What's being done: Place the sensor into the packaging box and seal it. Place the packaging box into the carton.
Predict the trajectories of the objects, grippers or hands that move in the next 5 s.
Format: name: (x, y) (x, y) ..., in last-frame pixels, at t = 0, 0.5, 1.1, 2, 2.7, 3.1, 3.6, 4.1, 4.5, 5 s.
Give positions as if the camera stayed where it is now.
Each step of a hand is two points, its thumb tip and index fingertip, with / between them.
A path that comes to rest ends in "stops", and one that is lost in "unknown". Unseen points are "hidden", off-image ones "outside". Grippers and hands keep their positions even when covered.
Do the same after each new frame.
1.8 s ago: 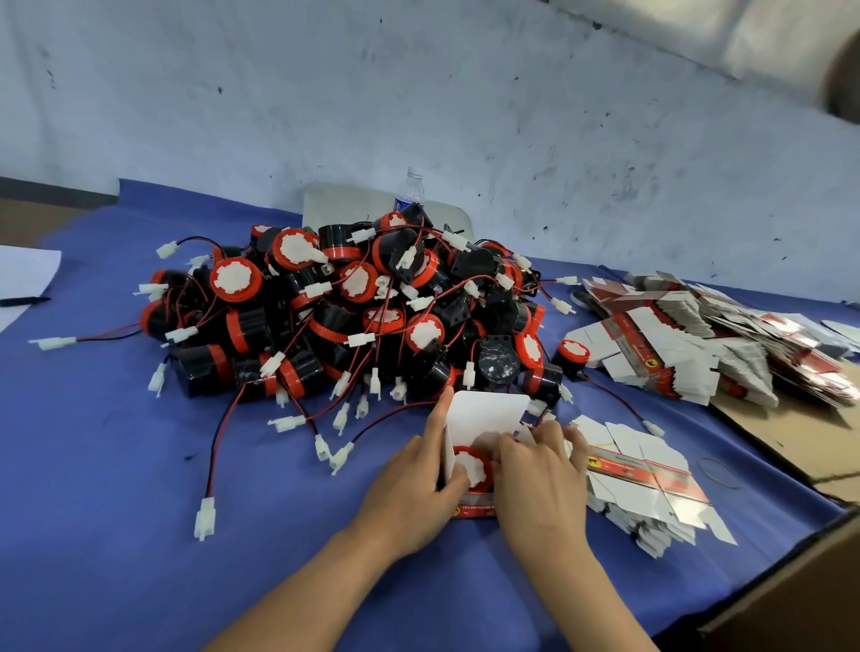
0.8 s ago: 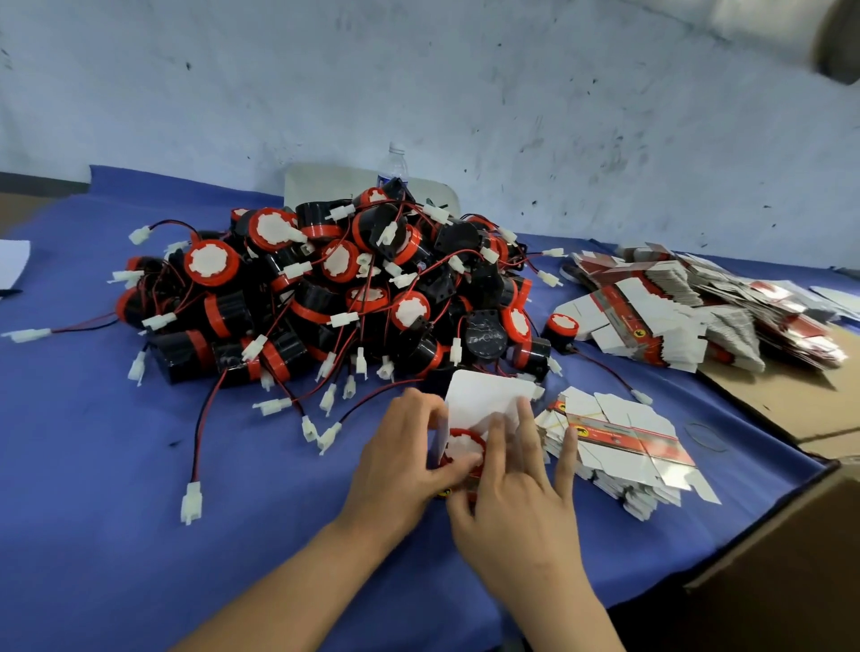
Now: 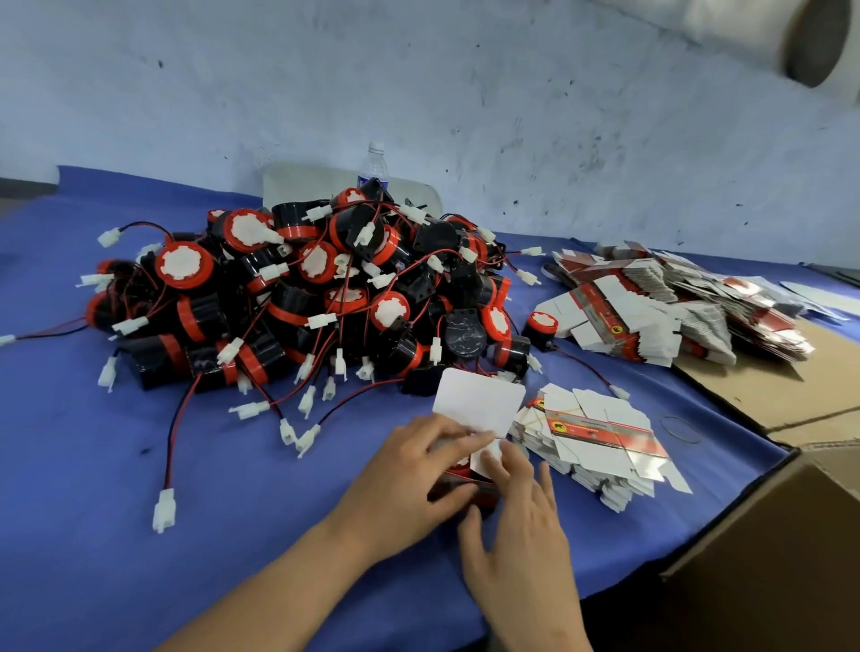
red and white packaging box: (473, 441) (476, 450) (464, 466) (461, 466) (459, 464) (459, 461) (451, 487) outside hidden hidden
red and white packaging box: (602, 433) (602, 433) (602, 433) (602, 433) (602, 433) (602, 433) (602, 433) (602, 433) (595, 424) (673, 324)
left hand: (478, 483)/(497, 429) (470, 468)/(485, 461) (440, 450)/(450, 421) (438, 449)/(448, 451) (448, 447)/(447, 449) (436, 464)/(448, 453) (452, 514)/(447, 446) (425, 461)/(446, 428) (415, 445)/(439, 431) (418, 445)/(444, 426)
right hand: (459, 523)/(480, 448) (487, 363)/(465, 400) (458, 466)/(448, 434) (464, 460)/(448, 432) (470, 465)/(451, 435) (469, 485)/(453, 439) (429, 538)/(451, 454) outside (556, 472)/(560, 421) (735, 303)/(728, 292)

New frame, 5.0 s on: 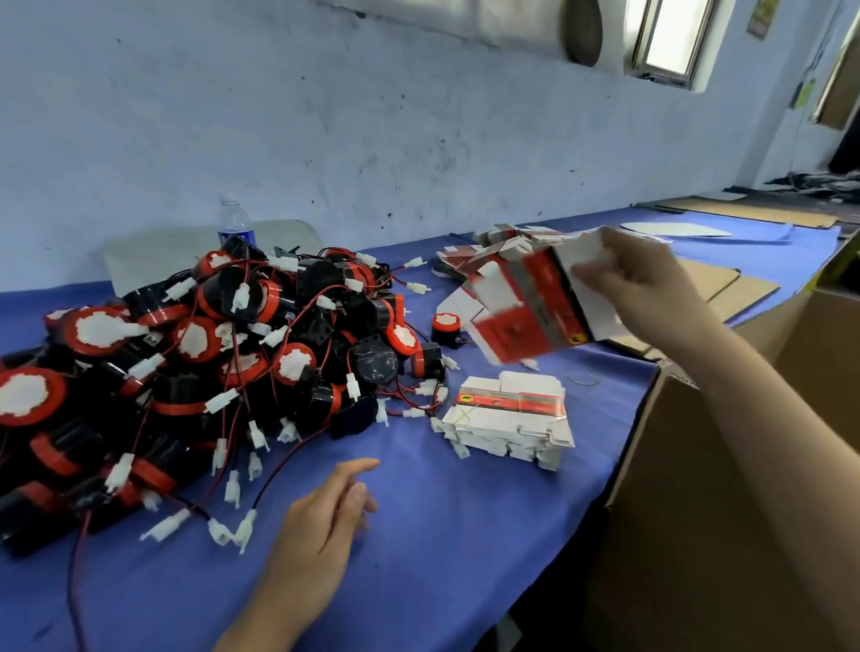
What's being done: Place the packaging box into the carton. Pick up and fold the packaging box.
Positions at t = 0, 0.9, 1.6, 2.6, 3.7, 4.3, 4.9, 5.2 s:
red and white packaging box: (540, 300) (336, 471) (376, 430) (350, 508) (340, 506) (356, 497) (352, 490) (351, 491)
left hand: (359, 489)/(380, 460) (306, 455)/(312, 437) (371, 498)/(316, 413) (399, 576)/(341, 454) (386, 557)/(349, 460) (378, 526)/(315, 423) (376, 520)/(349, 478) (371, 526)/(354, 466)
right hand: (577, 270)/(570, 262) (323, 557)/(361, 400) (392, 420)/(393, 418) (383, 456)/(368, 430) (307, 535)/(311, 503) (359, 460)/(350, 429) (380, 436)/(361, 411) (375, 441)/(358, 417)

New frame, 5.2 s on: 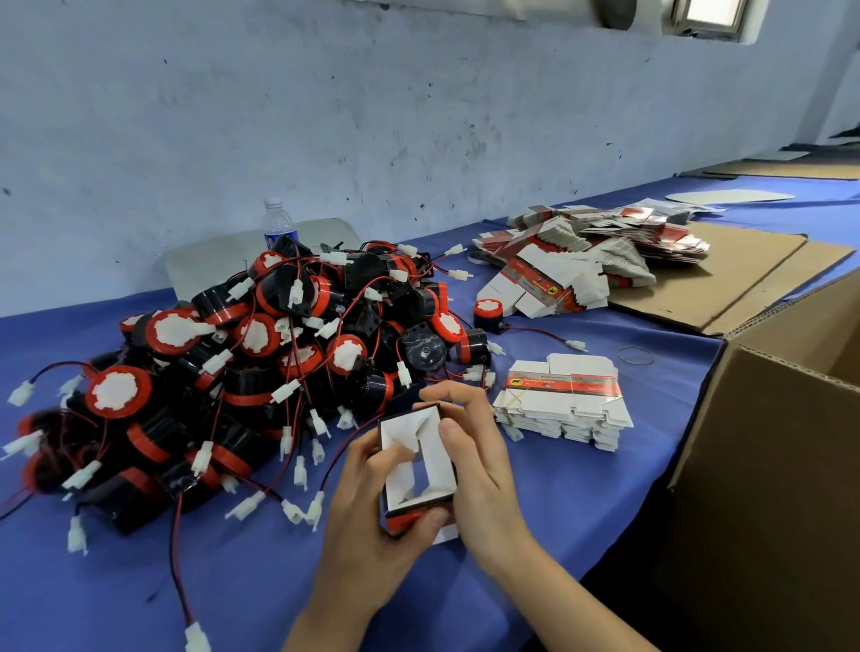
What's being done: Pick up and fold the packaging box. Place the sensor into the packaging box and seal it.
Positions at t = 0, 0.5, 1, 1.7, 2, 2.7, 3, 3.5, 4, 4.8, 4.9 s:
red and white packaging box: (418, 470) (415, 473) (429, 490) (415, 490) (415, 475) (402, 464) (407, 477) (403, 469) (400, 453) (390, 450) (390, 452)
black and red wired sensor: (376, 386) (376, 386) (376, 386) (376, 386) (376, 386) (376, 386) (376, 386) (374, 382) (462, 286) (397, 446) (395, 441)
left hand: (438, 505)/(418, 447) (385, 459)/(409, 419) (422, 491)/(428, 435) (407, 473)/(427, 430) (405, 483)/(392, 391) (437, 483)/(340, 387) (439, 512)/(370, 403) (424, 513)/(363, 412) (422, 490)/(356, 406) (426, 496)/(363, 412) (432, 497)/(368, 411)
right hand: (437, 423)/(419, 400) (440, 455)/(422, 411) (451, 454)/(415, 413) (433, 447)/(410, 412) (430, 437)/(416, 422) (452, 503)/(419, 450) (416, 358)/(384, 347) (382, 383)/(347, 383) (447, 284)/(484, 246) (357, 451)/(401, 424) (357, 443)/(405, 423)

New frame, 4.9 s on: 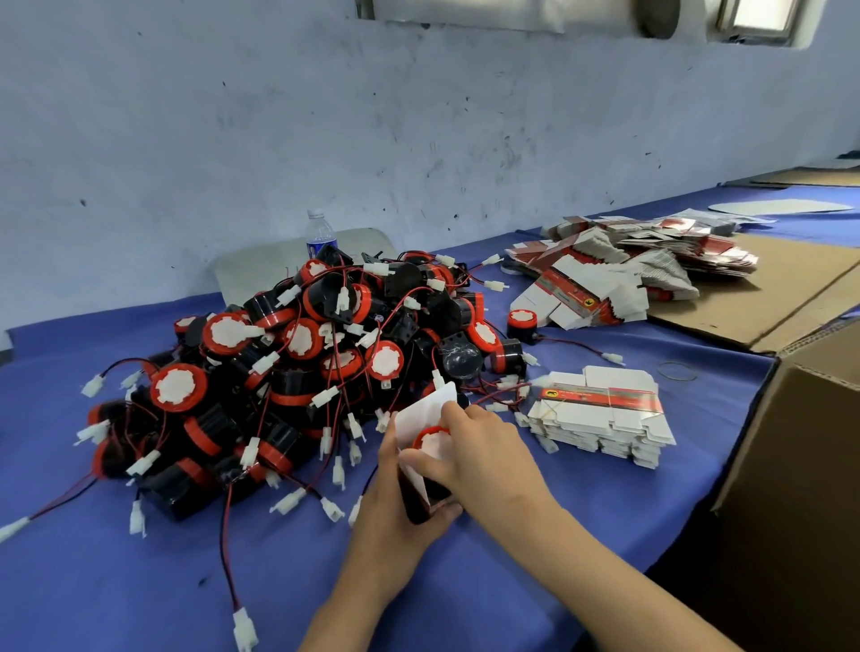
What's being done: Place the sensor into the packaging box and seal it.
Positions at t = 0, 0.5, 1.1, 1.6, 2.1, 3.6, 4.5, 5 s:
red and white packaging box: (427, 457) (429, 456) (436, 458) (432, 456) (437, 450) (463, 458) (462, 492) (466, 487)
black and red wired sensor: (434, 446) (432, 472) (433, 473) (430, 471) (437, 467) hidden hidden hidden
left hand: (468, 504)/(406, 416) (470, 495)/(400, 414) (471, 492)/(397, 409) (462, 493)/(396, 414) (465, 495)/(398, 415) (475, 499)/(477, 469) (429, 486)/(439, 463) (419, 496)/(435, 495)
right hand: (396, 447)/(442, 430) (423, 438)/(455, 464) (475, 408)/(466, 393) (466, 427)/(468, 434) (446, 444)/(448, 454) (487, 420)/(479, 430) (448, 485)/(430, 455) (463, 507)/(437, 457)

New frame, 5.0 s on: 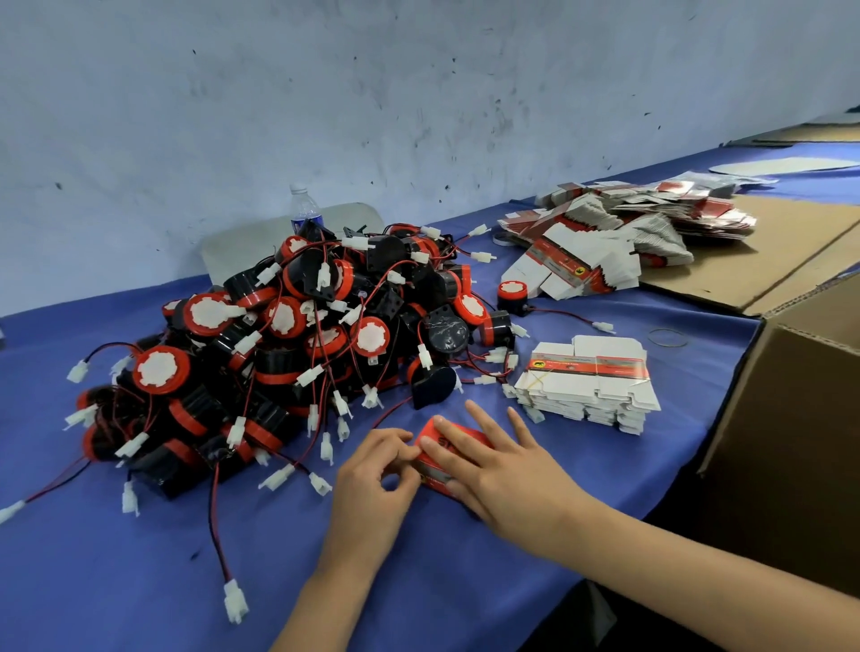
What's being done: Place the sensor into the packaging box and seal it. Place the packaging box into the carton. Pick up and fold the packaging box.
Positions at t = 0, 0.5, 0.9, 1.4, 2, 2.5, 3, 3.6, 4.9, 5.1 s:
red and white packaging box: (450, 457) (455, 472) outside hidden hidden hidden hidden hidden hidden hidden
red and white packaging box: (587, 368) (587, 368) (587, 368) (572, 368) (581, 372) (591, 370) (590, 368) (623, 341) (456, 415) (476, 434)
left hand: (404, 467)/(419, 466) (478, 504)/(447, 429) (450, 481)/(442, 432) (439, 471)/(448, 449) (432, 466)/(448, 466) (430, 472)/(446, 469) (425, 473)/(444, 471) (426, 473)/(445, 471) (383, 421)/(353, 374) (418, 457)/(398, 381)
right hand: (447, 476)/(422, 429) (450, 513)/(455, 453) outside/(824, 208) (582, 418)/(569, 366) (598, 373)/(608, 380) (626, 382)/(617, 368) (602, 362)/(657, 367) (653, 289)/(667, 292) (476, 387)/(468, 370) (485, 403)/(481, 374)

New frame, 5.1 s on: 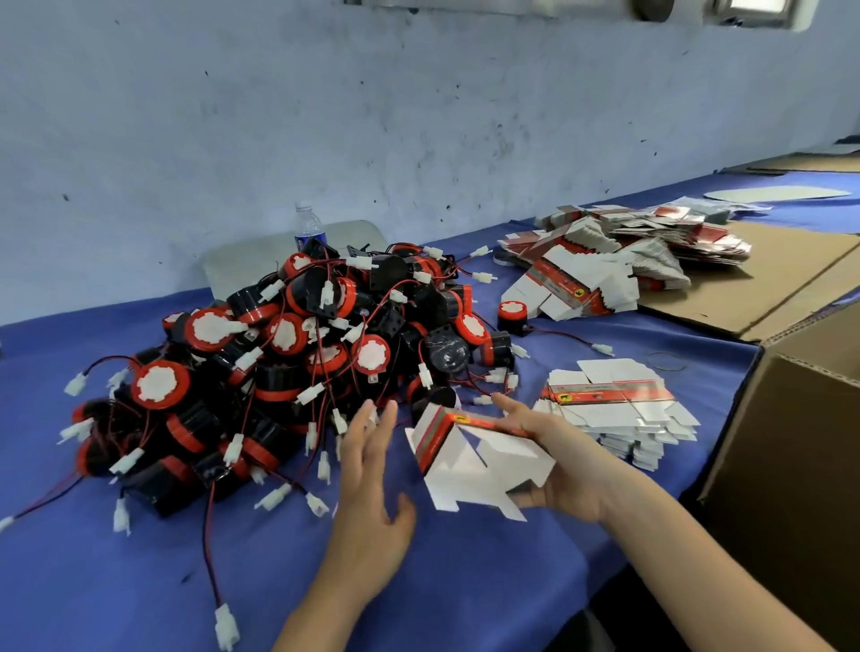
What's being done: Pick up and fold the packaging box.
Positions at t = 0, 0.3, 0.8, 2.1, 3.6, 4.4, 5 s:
red and white packaging box: (477, 457) (444, 478) (413, 469) (428, 495) (429, 450) (398, 450) (405, 451)
black and red wired sensor: (431, 398) (431, 398) (431, 398) (431, 398) hidden (445, 398) (491, 396)
left hand: (418, 479)/(400, 402) (469, 514)/(421, 435) (367, 498)/(391, 443) (388, 472)/(404, 447) (455, 502)/(437, 447) (424, 490)/(393, 408) (430, 484)/(331, 403)
right hand: (486, 425)/(481, 395) (467, 385)/(436, 401) (451, 457)/(434, 427) (437, 425)/(432, 411) (484, 463)/(482, 470) (421, 395)/(442, 400) (465, 392)/(499, 382)

